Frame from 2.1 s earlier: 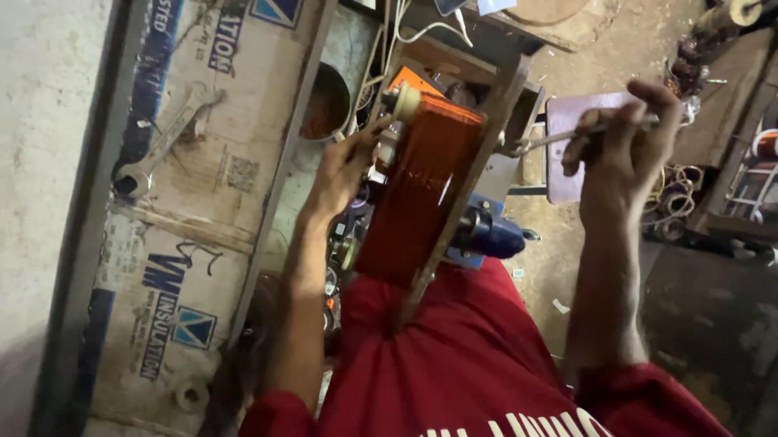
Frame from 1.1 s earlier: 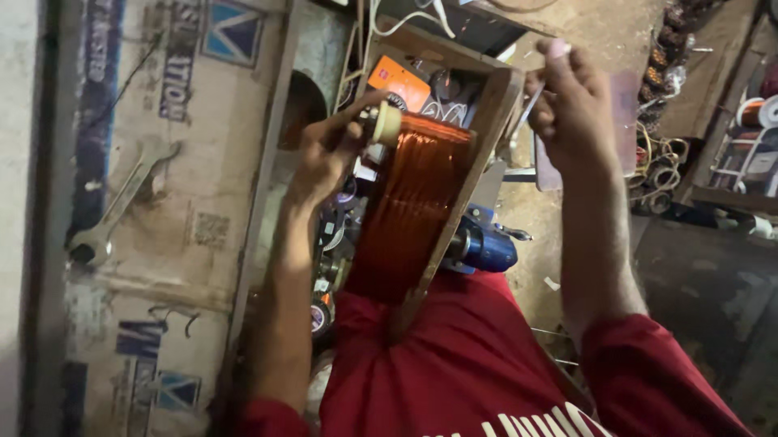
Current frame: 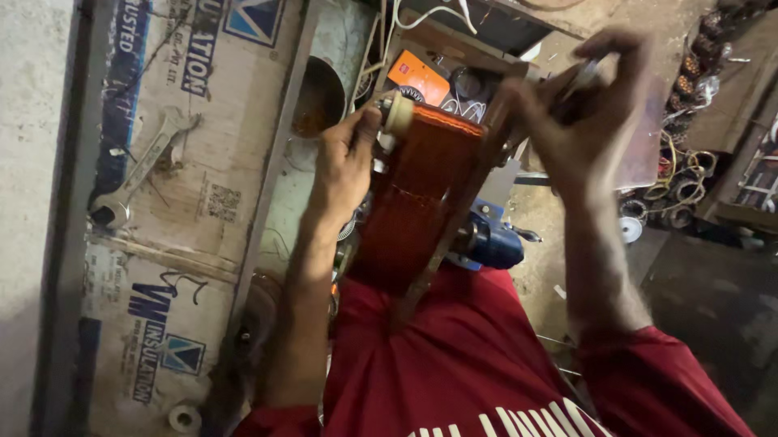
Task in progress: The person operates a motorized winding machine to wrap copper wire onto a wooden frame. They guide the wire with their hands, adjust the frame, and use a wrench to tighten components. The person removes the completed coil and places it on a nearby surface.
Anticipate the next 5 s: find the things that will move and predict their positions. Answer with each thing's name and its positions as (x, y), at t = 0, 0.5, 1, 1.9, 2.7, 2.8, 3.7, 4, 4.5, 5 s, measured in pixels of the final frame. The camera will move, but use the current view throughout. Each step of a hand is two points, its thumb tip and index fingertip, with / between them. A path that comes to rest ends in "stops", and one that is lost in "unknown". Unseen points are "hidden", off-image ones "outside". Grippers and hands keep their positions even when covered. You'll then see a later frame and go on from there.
copper wire coil: (413, 197) (408, 204) (418, 208) (418, 208) (410, 226) (404, 227) (379, 194) (351, 185) (314, 229) (352, 357)
wooden winding frame with two rollers: (452, 212) (464, 195) (515, 237) (461, 231) (464, 228) (469, 229) (465, 220) (461, 225) (472, 208) (458, 258)
bright silver wrench: (571, 87) (563, 239) (407, 310) (170, 369) (170, 369) (170, 369) (170, 369) (170, 369) (170, 369) hidden
dark steel wrench: hidden hidden (384, 291) (164, 342) (164, 342) (164, 342) (164, 342) (164, 342) (164, 342) hidden
left hand: (377, 107)/(393, 89) (350, 146)/(356, 130) (392, 348)/(416, 269) (275, 343)/(264, 325) (424, 260)/(422, 244) (406, 256)/(407, 247) (374, 234)/(376, 228) (355, 218)/(356, 215) (318, 239)/(318, 236) (355, 363)/(358, 356)
right hand: (523, 90)/(582, 53) (542, 275)/(554, 255) (430, 418)/(475, 379) (507, 193)/(513, 154) (517, 196)/(509, 185) (519, 199)/(512, 187) (446, 196)/(457, 161) (427, 181)/(419, 139) (440, 215)/(440, 205) (461, 247)/(442, 220)

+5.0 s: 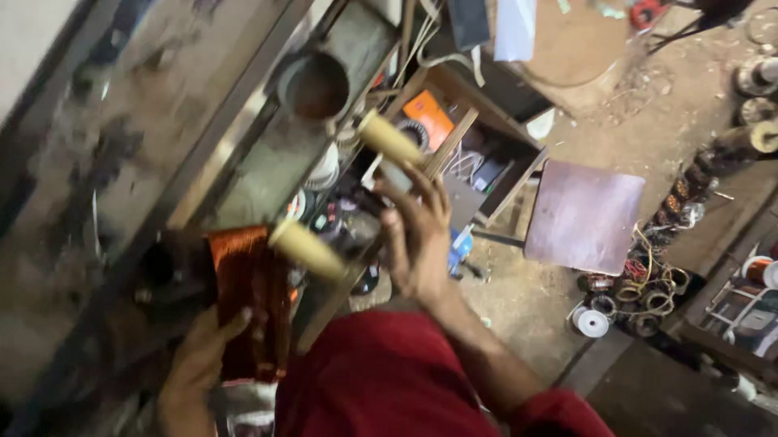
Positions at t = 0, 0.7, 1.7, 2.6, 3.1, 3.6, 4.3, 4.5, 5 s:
copper wire coil: (252, 303) (260, 294) outside (609, 365) (608, 266) outside outside outside outside
wooden winding frame with two rollers: (383, 231) hidden (327, 175) (327, 175) (327, 175) (327, 175) (327, 175) (327, 175) (440, 118)
left hand: (251, 309)/(258, 307) (284, 290)/(291, 276) outside/(473, 435) (624, 375)/(634, 370) (445, 211)/(436, 201) (441, 186)/(429, 193) (465, 209)/(458, 219) (464, 208)/(459, 217) (530, 156)/(514, 159)
right hand: (383, 205)/(377, 178) (534, 285)/(556, 234) (428, 341)/(425, 324) (558, 388)/(561, 375) (637, 282)/(628, 279) outside/(740, 21) (651, 3)/outside outside (556, 223)/(543, 222)

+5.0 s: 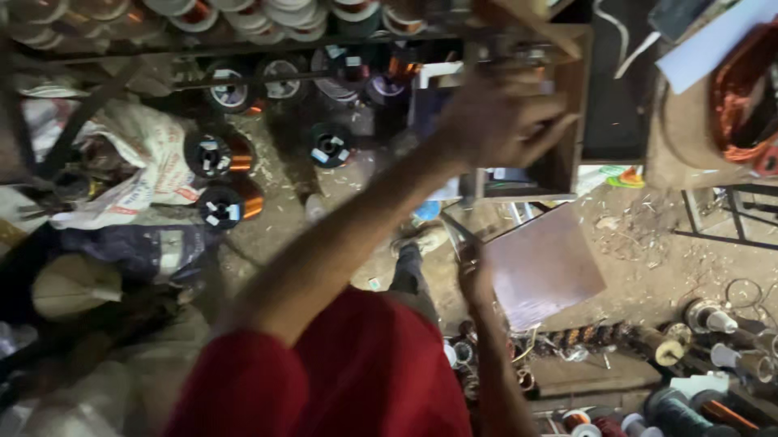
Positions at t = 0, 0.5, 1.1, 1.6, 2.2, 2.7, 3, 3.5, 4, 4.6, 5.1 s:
wooden winding frame with two rollers: (517, 22) (431, 41) (431, 41) (424, 38) (507, 44) (492, 46) (472, 63) (472, 54) (476, 49) (488, 59) (488, 69)
left hand: (564, 124)/(546, 118) (333, 219)/(333, 213) (253, 148)/(257, 145) outside outside outside outside outside outside outside outside
right hand: (486, 243)/(476, 235) (409, 252)/(409, 252) outside (393, 41)/(480, 30) (544, 79)/(553, 74) (531, 52)/(555, 51) (532, 55)/(547, 59) (531, 47)/(532, 53) (530, 46)/(535, 54) (549, 25)/(530, 42) (551, 63)/(520, 65)

